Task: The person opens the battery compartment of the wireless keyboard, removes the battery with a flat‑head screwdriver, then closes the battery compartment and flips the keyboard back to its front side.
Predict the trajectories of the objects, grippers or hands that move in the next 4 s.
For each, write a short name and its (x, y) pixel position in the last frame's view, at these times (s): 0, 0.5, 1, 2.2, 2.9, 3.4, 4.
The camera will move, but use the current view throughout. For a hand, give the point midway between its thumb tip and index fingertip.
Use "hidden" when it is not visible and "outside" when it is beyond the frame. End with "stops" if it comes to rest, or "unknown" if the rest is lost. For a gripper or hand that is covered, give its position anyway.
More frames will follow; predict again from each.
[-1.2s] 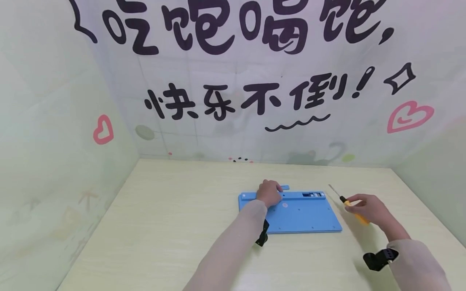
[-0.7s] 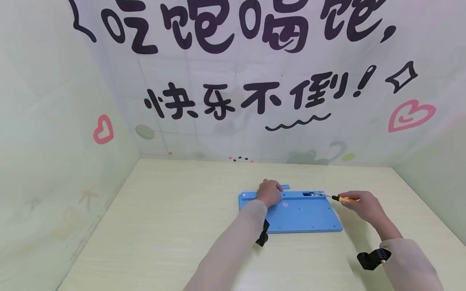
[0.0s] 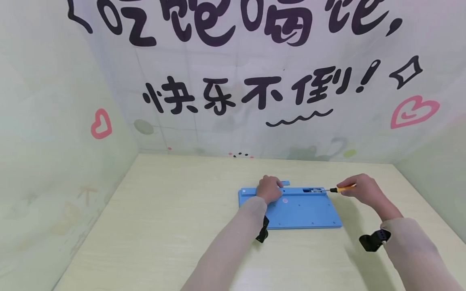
orange-handled flat-head screwdriver: (339, 190) (336, 185) (335, 183) (323, 180) (335, 184) (336, 185) (333, 181)
right hand: (343, 192) (340, 187) (338, 183) (328, 170) (339, 185) (341, 188) (336, 183)

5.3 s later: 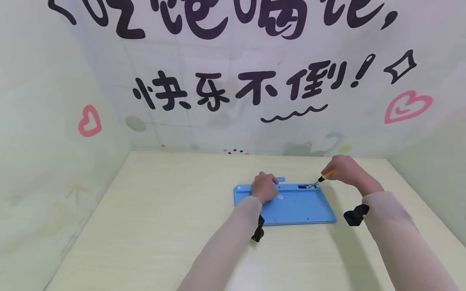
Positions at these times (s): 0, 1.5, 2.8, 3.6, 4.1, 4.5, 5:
orange-handled flat-head screwdriver: (325, 176) (333, 183) (330, 181) (328, 181) (332, 181) (335, 183) (342, 184)
left hand: (279, 187) (278, 187) (279, 186) (278, 186) (279, 186) (282, 183) (299, 183)
right hand: (326, 177) (336, 184) (333, 183) (333, 184) (336, 183) (340, 186) (348, 187)

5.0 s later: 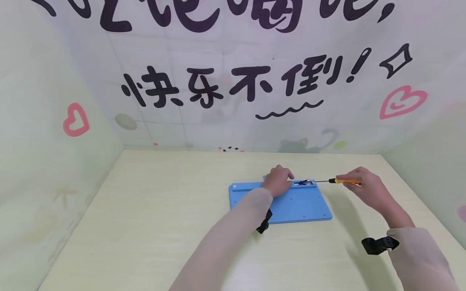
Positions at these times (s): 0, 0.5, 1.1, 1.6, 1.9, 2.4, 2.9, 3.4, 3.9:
orange-handled flat-head screwdriver: (338, 181) (344, 184) (346, 188) (341, 197) (341, 198) (342, 200) stops
small dark battery: (302, 183) (303, 181) (305, 181) (305, 181) (305, 181) (306, 182) (309, 177) (299, 174) (287, 169)
left hand: (295, 181) (306, 181) (306, 182) (308, 182) (309, 183) (310, 183) (315, 180) (304, 177) (291, 172)
right hand: (344, 184) (351, 186) (353, 192) (348, 204) stops

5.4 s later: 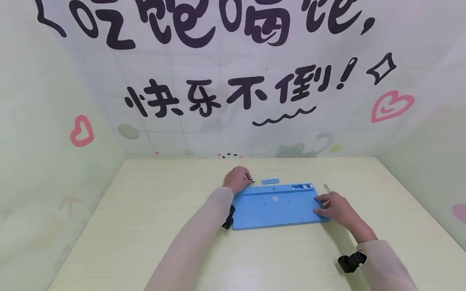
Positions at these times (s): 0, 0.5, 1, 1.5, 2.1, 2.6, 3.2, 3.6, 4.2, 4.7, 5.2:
left hand: (252, 183) (250, 184) (249, 181) (246, 179) (246, 191) stops
right hand: (318, 208) (317, 208) (317, 208) (317, 208) (316, 207) (314, 204) (293, 180) (283, 179) (272, 176) (268, 180) (269, 181)

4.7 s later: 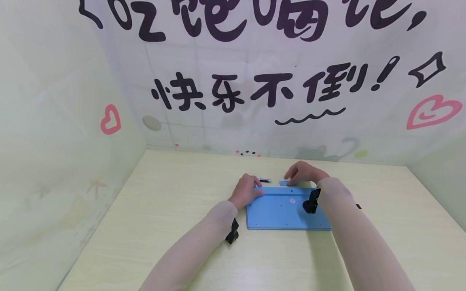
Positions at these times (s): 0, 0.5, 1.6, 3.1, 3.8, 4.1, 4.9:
small blue battery cover: (285, 184) (286, 182) (292, 179) (318, 189) stops
right hand: (288, 181) (289, 182) (294, 179) (321, 189) stops

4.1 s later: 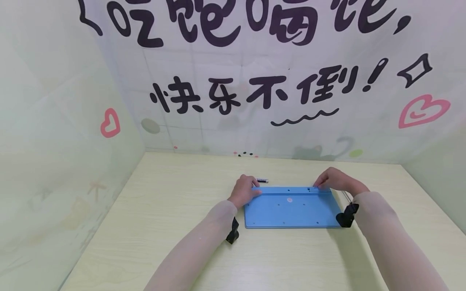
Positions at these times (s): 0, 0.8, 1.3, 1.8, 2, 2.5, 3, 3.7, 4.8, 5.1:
left hand: (261, 191) (261, 190) (260, 190) (261, 190) (261, 190) (260, 190) (260, 190) (261, 189) (257, 206) (257, 203)
right hand: (319, 188) (316, 188) (316, 188) (316, 188) (316, 188) (316, 188) (317, 188) (317, 189) (333, 211) (332, 209)

